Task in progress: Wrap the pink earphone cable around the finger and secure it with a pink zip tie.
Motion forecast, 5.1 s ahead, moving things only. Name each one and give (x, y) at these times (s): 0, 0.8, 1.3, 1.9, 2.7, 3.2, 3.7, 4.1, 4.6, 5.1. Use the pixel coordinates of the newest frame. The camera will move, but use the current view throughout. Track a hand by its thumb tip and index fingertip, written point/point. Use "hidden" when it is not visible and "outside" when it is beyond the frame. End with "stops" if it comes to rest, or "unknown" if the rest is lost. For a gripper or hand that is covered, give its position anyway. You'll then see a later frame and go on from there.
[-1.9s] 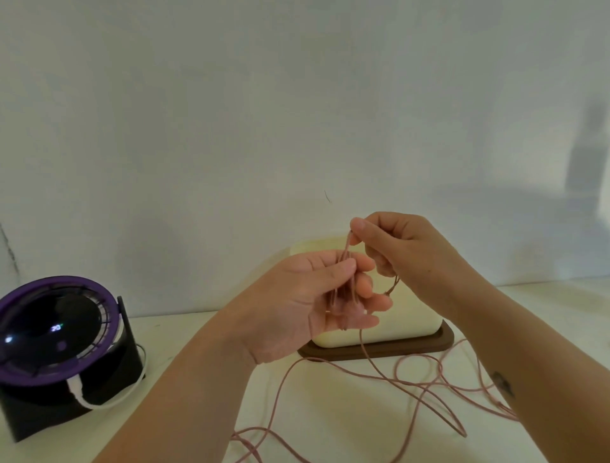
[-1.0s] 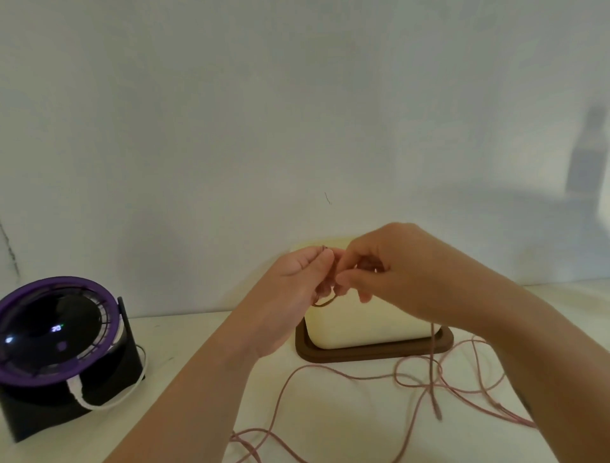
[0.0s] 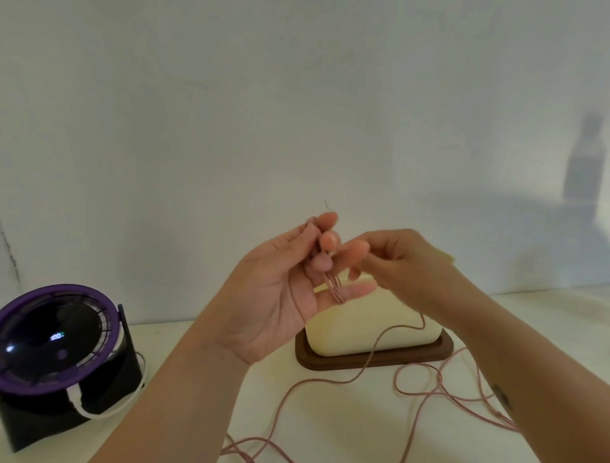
pink wired earphones: (325, 264) (333, 288) (336, 290) (300, 251) (297, 243) (339, 277) (314, 261) (336, 280) (290, 248) (330, 267)
left hand: (315, 228)/(344, 225) (324, 259)/(358, 274) (332, 259)/(358, 276) (286, 220)/(319, 216) (281, 214)/(316, 207) (324, 236)/(375, 254) (298, 231)/(336, 238) (327, 233)/(378, 253) (267, 218)/(306, 214) (306, 224)/(369, 239)
right hand: (339, 249)/(336, 267) (335, 235)/(343, 259) (343, 226)/(349, 250) (313, 297)/(309, 321) (317, 301)/(314, 327) (358, 220)/(358, 257) (336, 254)/(339, 290) (340, 235)/(351, 268) (314, 286)/(319, 311) (352, 240)/(350, 270)

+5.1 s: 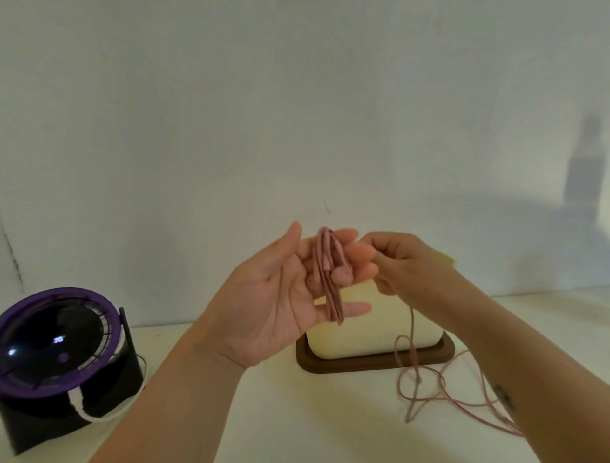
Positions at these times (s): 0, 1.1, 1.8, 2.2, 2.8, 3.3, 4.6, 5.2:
pink wired earphones: (329, 270) (276, 230) (312, 273) (334, 282) (327, 304) (291, 249) (291, 251) (294, 246)
left hand: (305, 227)/(368, 243) (245, 208)/(276, 192) (305, 250)/(331, 266) (319, 235)/(371, 254) (322, 260)/(354, 291) (264, 216)/(304, 215) (260, 215)/(308, 219) (257, 207)/(309, 209)
right hand: (352, 243)/(349, 273) (314, 287)/(316, 322) (346, 264)/(338, 293) (355, 238)/(357, 272) (353, 227)/(347, 258) (317, 297)/(316, 329) (312, 296)/(315, 328) (312, 293)/(313, 326)

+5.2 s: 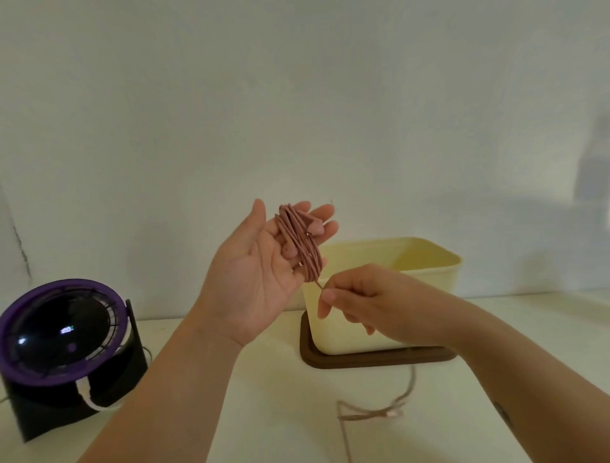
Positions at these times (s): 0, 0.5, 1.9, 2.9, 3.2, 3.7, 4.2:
pink wired earphones: (301, 241) (326, 300) (330, 306) (337, 259) (336, 256) (335, 262) (356, 283)
left hand: (265, 200)/(316, 204) (334, 261)/(358, 291) (353, 276)/(358, 303) (317, 244)/(335, 257) (327, 240)/(336, 250) (321, 247)/(330, 266) (354, 270)/(373, 289)
right hand: (318, 288)/(318, 321) (335, 248)/(345, 274) (338, 255)/(361, 285) (342, 243)/(346, 263) (339, 240)/(341, 256) (335, 246)/(338, 259) (324, 259)/(340, 267)

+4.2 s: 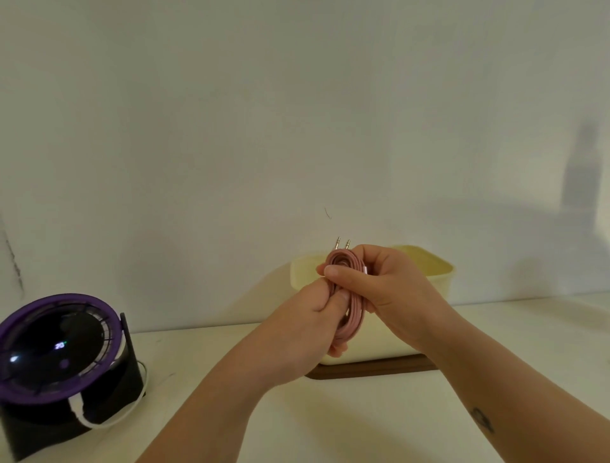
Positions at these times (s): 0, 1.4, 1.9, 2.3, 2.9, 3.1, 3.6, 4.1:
pink wired earphones: (349, 294) (139, 353) (131, 390) (237, 360) (401, 352) (397, 360) (410, 366) (411, 363)
bright pink cable tie: hidden (169, 432) (175, 427) (276, 402) (433, 375) (428, 376) (442, 380) (440, 371)
left hand: (347, 282)/(366, 299) (153, 370)/(143, 388) (148, 395)/(143, 422) (254, 367)/(272, 381) (419, 356)/(434, 378) (419, 361)/(436, 380) (437, 372)/(451, 368) (438, 369)/(441, 370)
right hand: (317, 272)/(333, 279) (215, 378)/(213, 381) (172, 416)/(175, 414) (280, 389)/(275, 382) (423, 369)/(414, 359) (419, 372)/(413, 364) (429, 376)/(427, 368) (429, 370)/(427, 362)

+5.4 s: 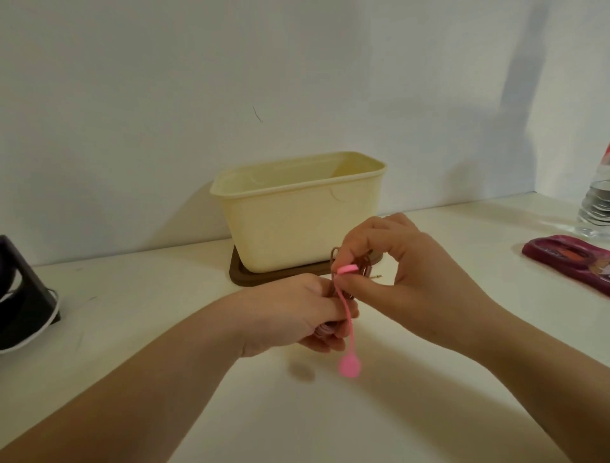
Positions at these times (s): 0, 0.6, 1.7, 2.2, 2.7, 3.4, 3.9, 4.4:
pink wired earphones: (343, 291) (348, 282) (353, 270) (338, 242) (383, 294) (375, 320) (353, 308) (340, 306)
bright pink cable tie: (348, 310) (337, 313) (346, 291) (323, 270) (363, 279) (355, 299) (350, 294) (343, 289)
left hand: (356, 304)/(354, 323) (343, 303)/(325, 330) (338, 235)/(339, 272) (318, 215)/(315, 256) (371, 259)/(352, 297) (368, 289)/(349, 320) (345, 273)/(343, 304) (350, 280)/(359, 293)
right hand: (335, 281)/(336, 281) (324, 290)/(321, 282) (339, 262)/(347, 258) (319, 307)/(321, 283) (370, 282)/(357, 280) (355, 287)/(359, 283) (348, 284)/(347, 288) (336, 287)/(333, 285)

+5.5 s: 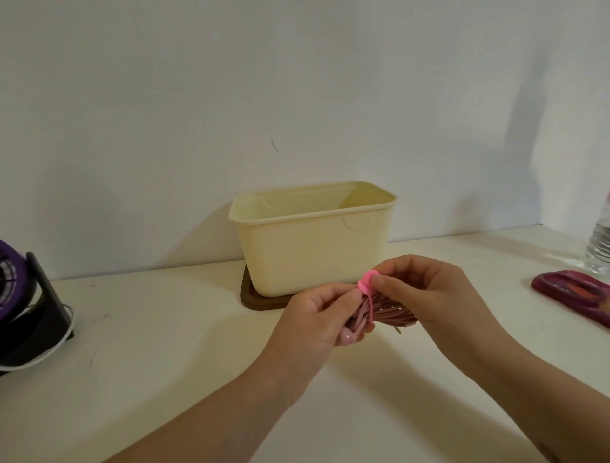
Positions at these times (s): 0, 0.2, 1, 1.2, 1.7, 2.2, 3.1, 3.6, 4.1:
pink wired earphones: (374, 311) (373, 311) (374, 309) (372, 309) (351, 292) (339, 308) (364, 307) stops
left hand: (360, 291)/(379, 296) (359, 289)/(375, 298) (358, 290)/(368, 292) (359, 292)/(373, 294) (349, 258)/(359, 272) (348, 292)/(331, 269) (364, 290)/(359, 289) (377, 311)/(367, 300) (367, 307)/(364, 297)
right hand: (368, 278)/(366, 283) (364, 281)/(369, 286) (361, 285)/(353, 272) (360, 286)/(355, 275) (366, 280)/(367, 280) (360, 294)/(359, 294) (358, 284)/(361, 273) (367, 277)/(363, 281) (370, 287)/(365, 290)

